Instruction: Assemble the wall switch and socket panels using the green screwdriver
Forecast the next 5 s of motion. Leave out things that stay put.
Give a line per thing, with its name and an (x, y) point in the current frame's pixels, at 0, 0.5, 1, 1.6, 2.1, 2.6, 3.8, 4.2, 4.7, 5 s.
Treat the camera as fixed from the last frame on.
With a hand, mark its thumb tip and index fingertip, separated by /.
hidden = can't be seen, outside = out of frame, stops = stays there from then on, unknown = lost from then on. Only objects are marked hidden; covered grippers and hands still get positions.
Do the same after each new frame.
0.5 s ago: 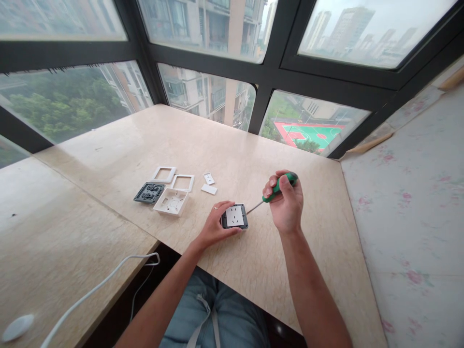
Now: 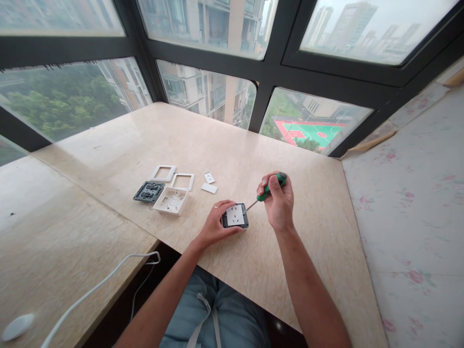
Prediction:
green-handled screwdriver: (267, 191) (259, 192) (261, 195) (251, 191) (244, 195) (242, 195) (240, 196) (241, 198) (245, 198) (247, 200)
right hand: (272, 177)/(270, 180) (250, 187)/(256, 180) (260, 189)/(259, 176) (251, 195)/(251, 191) (242, 200)/(244, 195) (240, 200)/(243, 195) (233, 196)/(238, 188) (237, 200)/(235, 185) (236, 201)/(246, 166) (250, 190)/(248, 178)

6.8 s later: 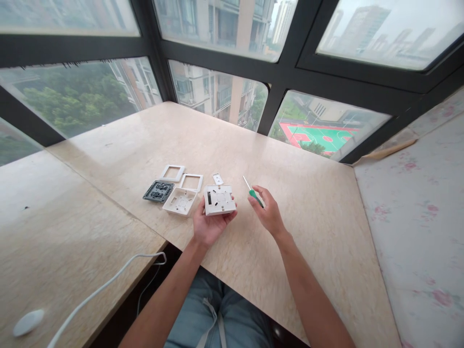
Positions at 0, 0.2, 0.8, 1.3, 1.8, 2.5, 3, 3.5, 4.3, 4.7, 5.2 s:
grey socket panel with white face: (217, 200) (210, 196) (220, 203) (215, 202) (211, 201) (206, 219) (207, 221) (206, 223) (201, 204) stops
white square socket back box: (220, 199) (224, 200) (242, 197) (247, 198) (246, 203) (237, 208) (238, 207) (235, 208) (224, 202) stops
left hand: (205, 197)/(227, 190) (211, 197)/(230, 194) (215, 198)/(225, 197) (221, 207)/(225, 199) (217, 205)/(218, 197) (198, 228)/(204, 207) (195, 233)/(202, 212) (210, 236)/(201, 214) (210, 216)/(207, 203) (214, 235)/(214, 219) unknown
right hand: (250, 197)/(252, 188) (232, 204)/(237, 189) (242, 197)/(241, 191) (259, 195)/(251, 191) (260, 201)/(249, 196) (248, 207)/(244, 204) (246, 209)/(249, 199) (233, 219)/(243, 200) (230, 222)/(229, 204) (234, 220)/(233, 204) (226, 294)/(222, 276)

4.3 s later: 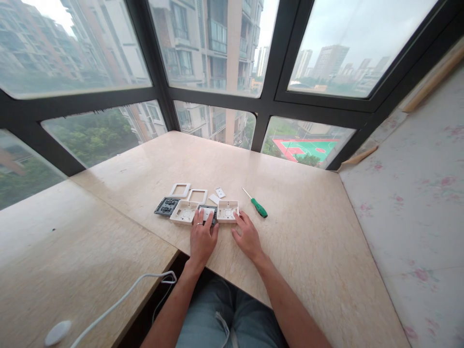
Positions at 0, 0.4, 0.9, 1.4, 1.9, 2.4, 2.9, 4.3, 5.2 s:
left hand: (216, 224)/(213, 213) (222, 239)/(220, 225) unknown
right hand: (235, 229)/(232, 212) (237, 226)/(236, 212) (236, 284)/(231, 270) (228, 255)/(226, 248) (228, 252)/(232, 248) (232, 255)/(230, 246) (238, 248)/(243, 247) (253, 237)/(252, 244) (254, 238)/(253, 245)

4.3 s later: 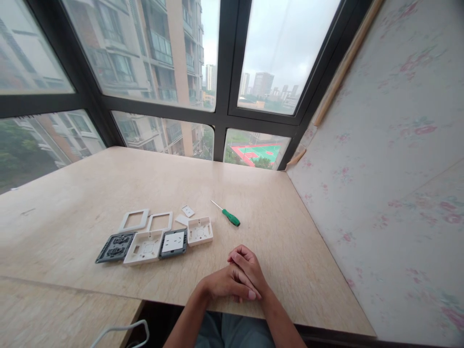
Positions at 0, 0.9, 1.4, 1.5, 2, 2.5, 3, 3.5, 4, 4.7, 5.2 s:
white square socket back box: (199, 230) (199, 230) (199, 230) (199, 230) (199, 230) (199, 230) (199, 230) (197, 232) (202, 225) (264, 241) (280, 251)
left hand: (257, 297)/(260, 297) (256, 299)/(262, 298) (258, 295)/(261, 295) (258, 291)/(261, 293) (250, 267)/(248, 273) (234, 266)/(235, 269) (208, 252)/(218, 258) (208, 252)/(213, 259) (206, 255)/(212, 262) (211, 255)/(212, 259) (211, 255)/(211, 257)
right hand: (232, 252)/(232, 260) (232, 253)/(232, 261) (233, 250)/(233, 258) (234, 248)/(234, 256) (240, 247)/(236, 252) (235, 255)/(235, 257) (217, 247)/(219, 251) (196, 252)/(194, 219) (204, 242)/(198, 211) (262, 261)/(260, 226) (267, 263)/(275, 236)

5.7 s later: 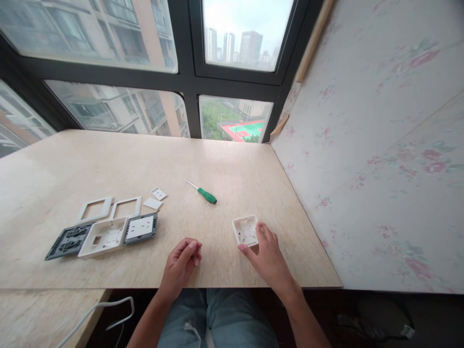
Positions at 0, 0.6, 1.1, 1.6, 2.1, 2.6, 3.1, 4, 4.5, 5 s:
grey socket panel with white face: (141, 227) (141, 227) (143, 229) (145, 221) (208, 222) (249, 236) (249, 229) (246, 229) stops
white square socket back box: (246, 231) (239, 238) (235, 244) (231, 246) (247, 249) (247, 249) (247, 249) (243, 242) (240, 239) (237, 235)
left hand: (196, 245)/(199, 249) (193, 246)/(197, 251) (149, 243)/(143, 213) (150, 237)/(145, 204) (208, 243)/(212, 202) (242, 253)/(260, 218) (249, 259)/(244, 206) (244, 247)/(245, 209) (243, 246)/(243, 213) (242, 248)/(242, 212)
right hand: (240, 244)/(253, 222) (255, 248)/(260, 229) (257, 248)/(260, 233) (257, 248)/(260, 234) (266, 244)/(265, 234) (265, 234)/(263, 224) (264, 232)/(262, 240) (250, 245)/(255, 214) (252, 245)/(255, 219) (251, 245)/(256, 218)

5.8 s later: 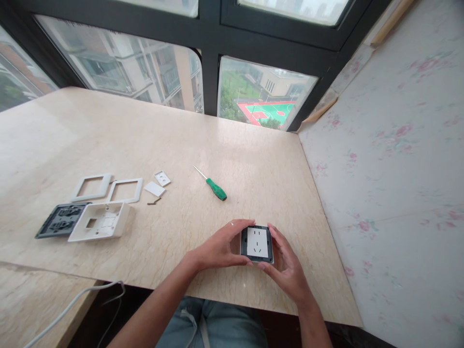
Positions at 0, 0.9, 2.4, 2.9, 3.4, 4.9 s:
white square socket back box: (257, 261) (247, 274) hidden hidden hidden (269, 277)
small metal screw: (157, 200) (157, 200) (157, 200) (158, 204) hidden (271, 240)
right hand: (261, 261)/(271, 230) (264, 256)/(271, 229) (156, 208)/(152, 205) (161, 207)/(164, 205) (188, 217)/(189, 216) (277, 242)/(269, 237)

